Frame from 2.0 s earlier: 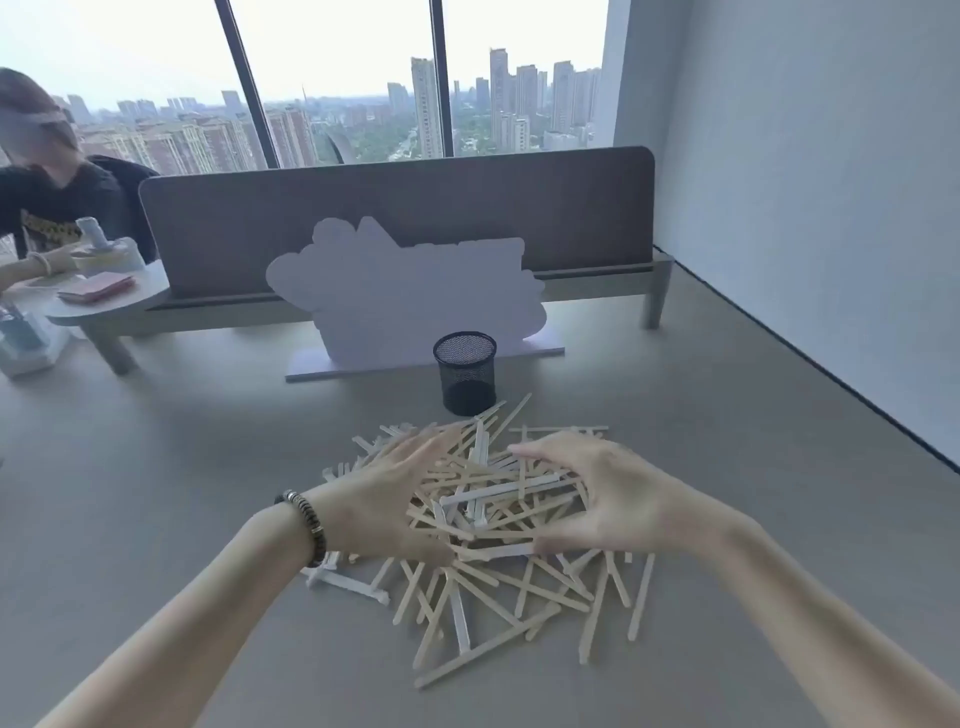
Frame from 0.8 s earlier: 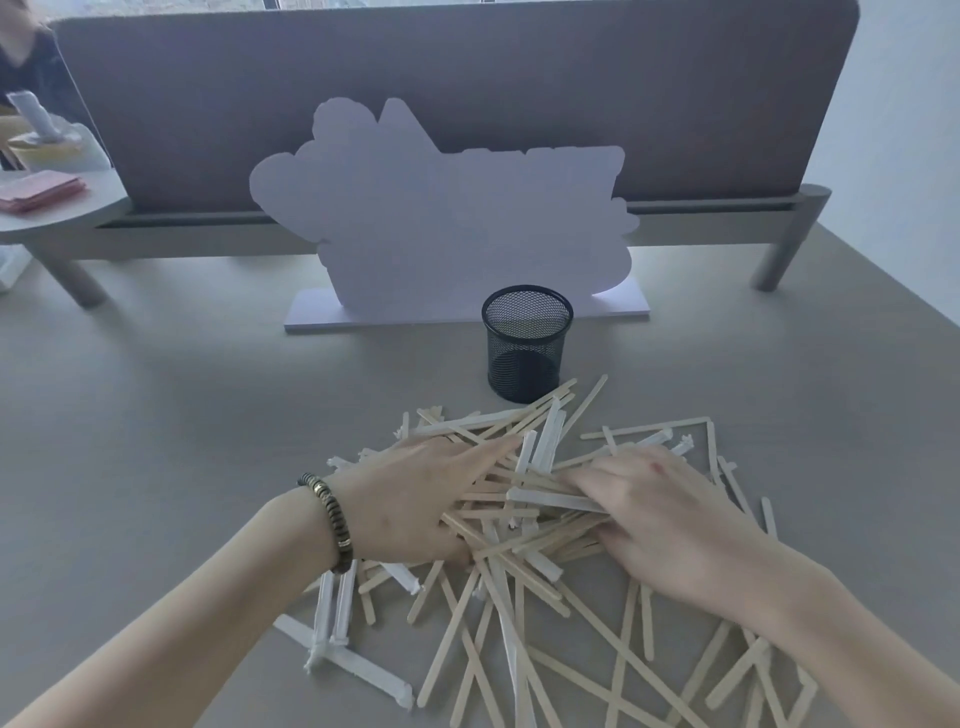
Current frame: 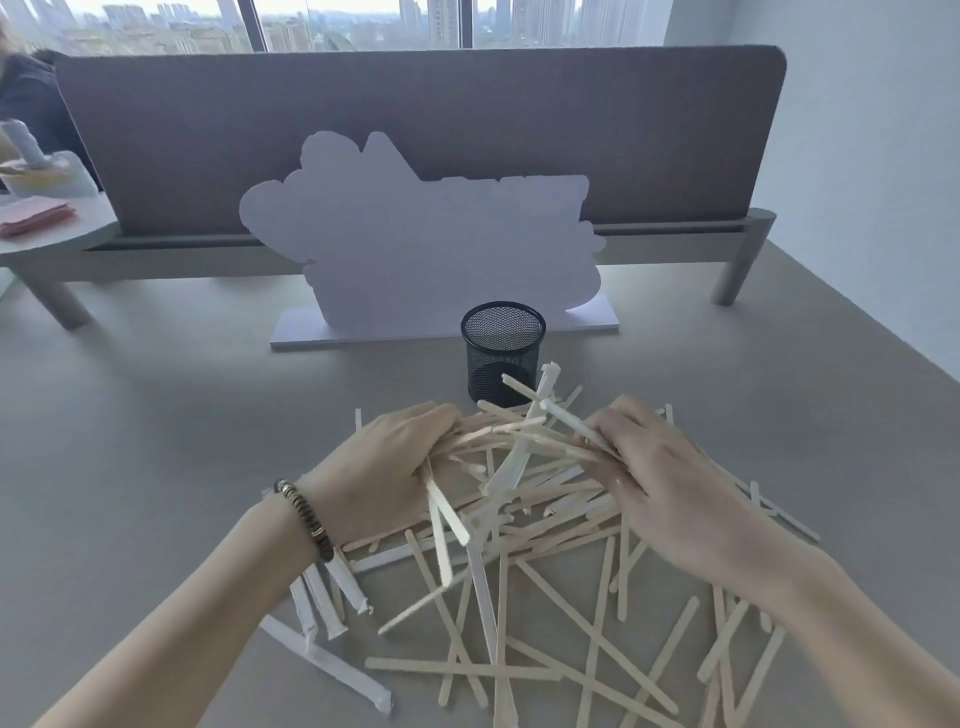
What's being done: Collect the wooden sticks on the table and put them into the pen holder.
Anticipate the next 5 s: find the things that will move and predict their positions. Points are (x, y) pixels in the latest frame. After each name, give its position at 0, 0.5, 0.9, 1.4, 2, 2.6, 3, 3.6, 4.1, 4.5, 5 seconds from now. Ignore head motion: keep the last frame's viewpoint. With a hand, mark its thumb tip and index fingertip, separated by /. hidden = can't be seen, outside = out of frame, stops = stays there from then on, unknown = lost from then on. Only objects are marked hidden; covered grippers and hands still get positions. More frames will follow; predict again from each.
bundle of wooden sticks: (447, 453) (426, 376) (405, 376) (415, 421) (392, 423) (421, 430) (388, 354) (454, 296) (483, 321) (483, 321) hidden
bundle of wooden sticks: (585, 443) (642, 368) (639, 371) (607, 435) (611, 427) (600, 441) (620, 346) (555, 283) (516, 316) (516, 316) hidden
left hand: (452, 454)/(447, 452) (467, 374)/(405, 423) (448, 359)/(412, 442) (468, 413)/(417, 474) (449, 389)/(405, 458) (462, 413)/(432, 458) (362, 269)/(422, 305) (440, 218)/(474, 238) (431, 229)/(455, 258) (455, 365)/(448, 365) (458, 557)/(469, 444)
right hand: (585, 453)/(584, 464) (610, 371)/(619, 416) (590, 371)/(617, 436) (544, 390)/(574, 423) (557, 380)/(598, 449) (545, 406)/(568, 462) (663, 242)/(596, 265) (585, 198)/(537, 211) (583, 218)/(536, 250) (579, 339)/(561, 356) (578, 616)/(554, 452)

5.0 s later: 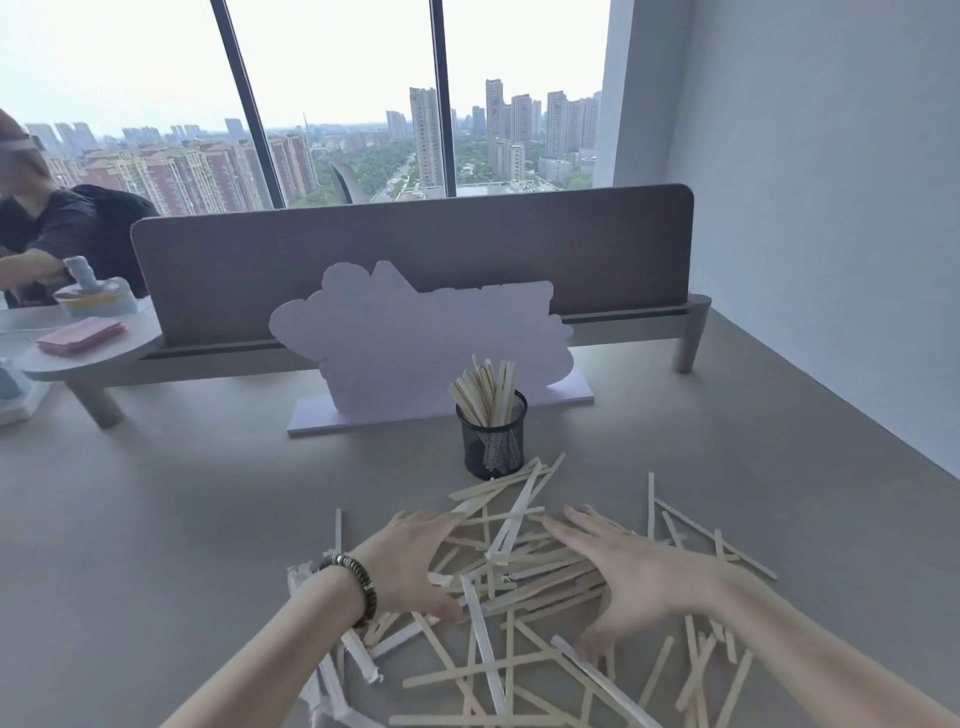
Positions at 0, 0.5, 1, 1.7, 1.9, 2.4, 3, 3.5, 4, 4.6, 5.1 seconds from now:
bundle of wooden sticks: hidden (455, 567) (450, 566) (452, 552) (455, 549) (458, 508) (440, 476) (435, 471) (409, 458) (435, 508) (404, 502)
bundle of wooden sticks: hidden (562, 585) (544, 581) (534, 568) (534, 570) (542, 516) (569, 477) (578, 479) (575, 482) (557, 518) (565, 504)
left hand: (463, 616)/(467, 511) (466, 631)/(463, 531) (468, 621)/(459, 541) (443, 570)/(435, 558) (439, 567)/(437, 558) (445, 520)/(444, 538) (454, 474)/(425, 504) (455, 463)/(417, 497) (449, 437)/(417, 478) (472, 484)/(456, 514) (422, 435)/(445, 437)
right hand: (569, 659)/(541, 513) (564, 642)/(541, 525) (572, 572)/(549, 542) (585, 563)/(565, 566) (586, 559)/(555, 554) (556, 532)/(560, 529) (537, 464)/(533, 530) (543, 462)/(522, 502) (529, 462)/(566, 531) (510, 489)/(547, 536) (575, 409)/(565, 477)

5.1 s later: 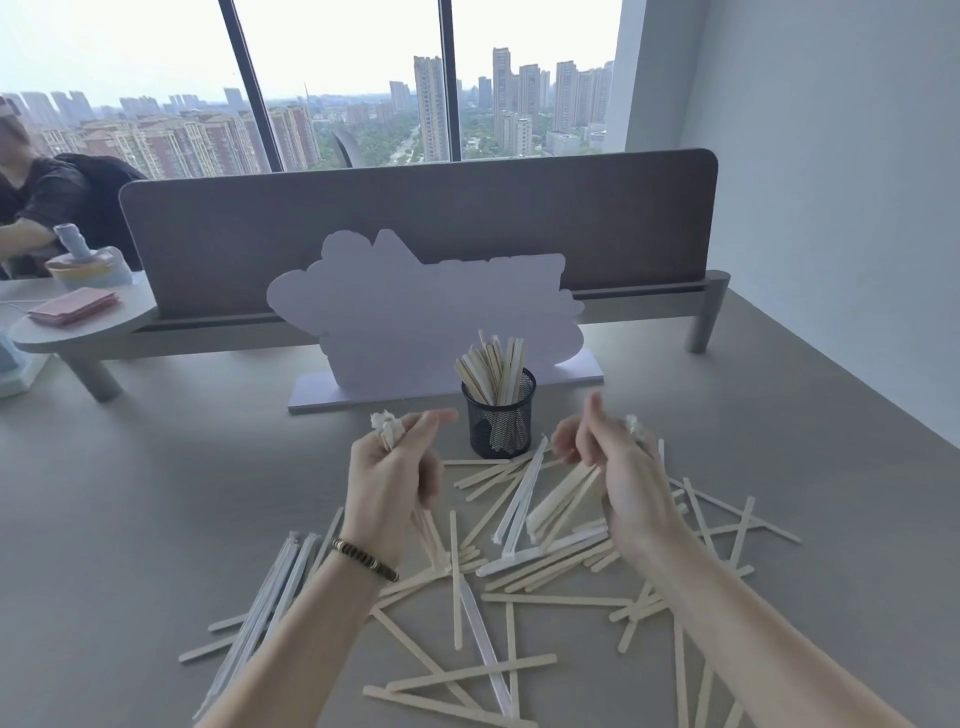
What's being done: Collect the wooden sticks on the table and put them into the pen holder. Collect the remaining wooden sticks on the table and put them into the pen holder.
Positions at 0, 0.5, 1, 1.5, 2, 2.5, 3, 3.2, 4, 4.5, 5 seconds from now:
bundle of wooden sticks: (408, 483) (437, 356) (460, 366) (469, 376) (470, 377) (472, 376) (473, 380) (472, 380) hidden hidden hidden
bundle of wooden sticks: (578, 488) (565, 343) (535, 366) (523, 366) (524, 369) (523, 373) (524, 377) (523, 377) hidden hidden hidden
left hand: (427, 413)/(451, 416) (405, 293)/(435, 286) (457, 304)/(466, 309) (435, 327)/(461, 332) (449, 330)/(467, 341) (462, 333)/(480, 344) (462, 321)/(478, 345) (468, 317)/(483, 346) (488, 331)/(489, 346) (444, 373)/(468, 397) (478, 555)/(467, 503)
right hand: (591, 389)/(579, 459) (612, 273)/(568, 275) (535, 300)/(513, 318) (533, 309)/(499, 339) (525, 306)/(496, 343) (517, 305)/(499, 339) (504, 335)/(494, 351) (509, 325)/(496, 348) (549, 316)/(517, 355) (557, 363)/(530, 388) (536, 519)/(536, 509)

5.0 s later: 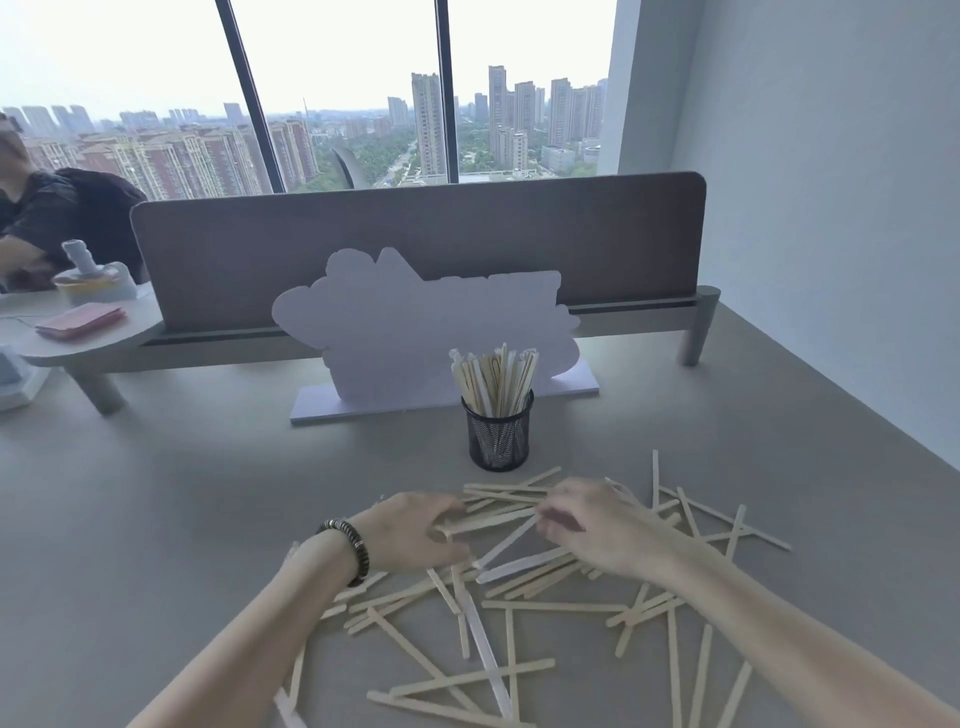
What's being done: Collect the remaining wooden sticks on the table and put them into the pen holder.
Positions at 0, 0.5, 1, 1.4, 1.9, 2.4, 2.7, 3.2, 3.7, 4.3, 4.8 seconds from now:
bundle of wooden sticks: hidden (447, 654) (459, 598) (462, 597) (458, 599) (460, 561) (450, 518) (387, 483) (406, 524) (420, 534) (414, 490)
bundle of wooden sticks: (518, 518) (532, 572) (533, 565) (526, 562) (530, 570) (540, 522) (550, 498) (590, 475) (578, 525) (575, 527) (578, 464)
left hand: (479, 562)/(467, 512) (427, 684)/(468, 561) (431, 582)/(460, 553) (434, 575)/(467, 561) (437, 585)/(446, 563) (454, 568)/(439, 573) (463, 517)/(417, 550) (431, 462)/(399, 515) (456, 483)/(427, 535) (457, 509)/(419, 557) (402, 406)/(428, 402)
right hand: (535, 528)/(535, 518) (575, 652)/(543, 536) (560, 570)/(552, 544) (575, 545)/(555, 550) (582, 547)/(547, 547) (574, 527)/(572, 537) (544, 506)/(583, 536) (540, 464)/(550, 516) (541, 464)/(543, 514) (525, 473)/(552, 517) (592, 366)/(581, 415)

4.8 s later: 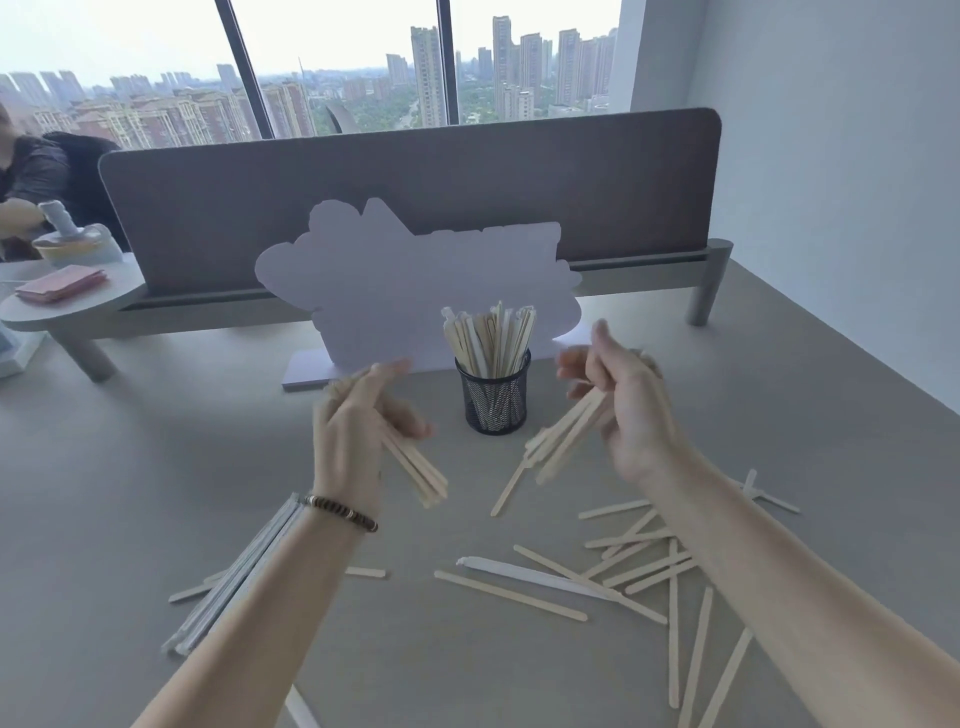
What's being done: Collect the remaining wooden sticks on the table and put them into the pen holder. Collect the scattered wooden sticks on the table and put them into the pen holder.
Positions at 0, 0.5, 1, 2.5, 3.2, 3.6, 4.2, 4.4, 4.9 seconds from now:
bundle of wooden sticks: (402, 453) (434, 331) (453, 345) (465, 350) hidden hidden hidden hidden hidden
bundle of wooden sticks: (574, 425) (552, 318) (530, 344) (520, 353) hidden hidden hidden hidden hidden
bundle of wrapped and wooden sticks: (240, 570) (240, 570) (240, 570) (240, 570) (240, 570) (240, 570) (240, 570) (240, 570) (316, 556)
bundle of wooden sticks: (638, 555) (638, 555) (638, 555) (638, 555) (638, 555) (638, 555) (638, 555) (638, 555) (596, 549)
left hand: (387, 365)/(415, 362) (420, 257)/(414, 260) (433, 275)/(451, 269) (449, 305)/(474, 323) (423, 305)/(443, 326) (412, 360)/(434, 379) (322, 721)/(373, 535) outside/(341, 541) (349, 614)/(332, 515)
right hand: (591, 320)/(578, 372) (576, 247)/(554, 249) (541, 263)/(513, 278) (514, 305)/(495, 307) (561, 305)/(523, 330) (541, 397)/(540, 384) (613, 696)/(552, 538) outside/(560, 583) (581, 593)/(563, 497)

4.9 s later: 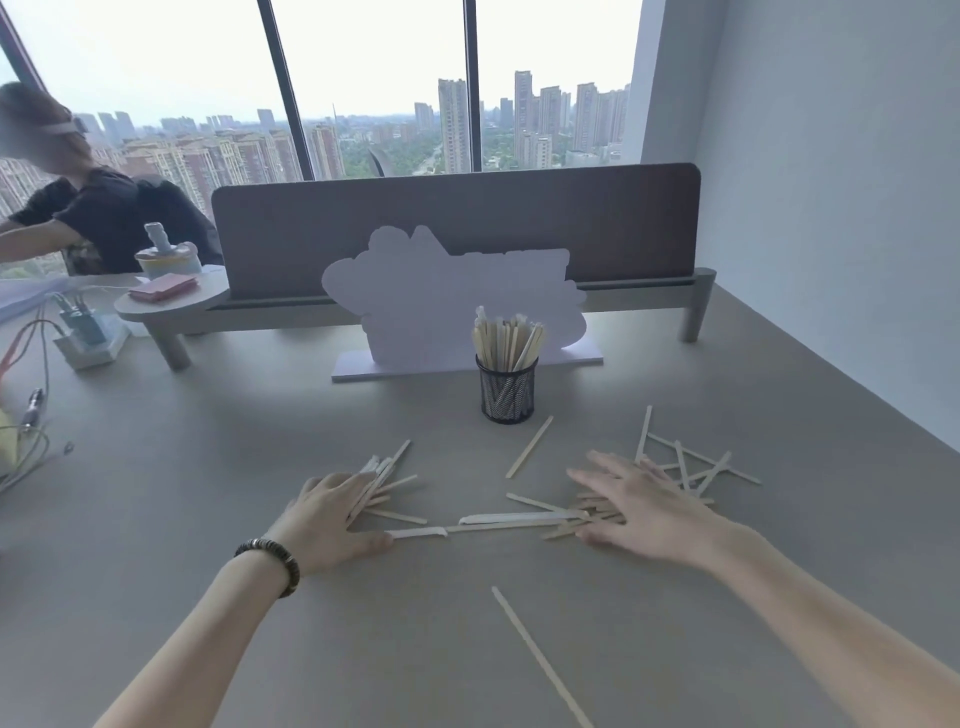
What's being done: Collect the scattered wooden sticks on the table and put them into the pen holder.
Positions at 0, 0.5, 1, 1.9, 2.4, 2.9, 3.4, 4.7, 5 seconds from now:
bundle of wrapped and wooden sticks: (372, 488) (430, 484) (447, 480) (459, 488) (468, 486) (471, 504) (467, 514) (465, 528) (468, 513)
bundle of wooden sticks: (593, 510) (588, 500) (587, 497) (574, 498) (569, 498) (566, 501) (567, 501) (572, 504) (575, 491)
left hand: (394, 538)/(378, 470) (416, 498)/(426, 486) (482, 616)/(464, 476) (483, 566)/(483, 495) (500, 538)/(487, 478) (482, 516)/(462, 514) (460, 514)/(475, 474) (455, 539)/(449, 526) (451, 532)/(455, 519)
right hand: (577, 530)/(565, 460) (600, 504)/(602, 475) (611, 507)/(634, 450) (595, 510)/(580, 465) (584, 510)/(564, 463) (580, 509)/(572, 463) (587, 508)/(586, 490) (626, 520)/(586, 499) (625, 517)/(583, 483)

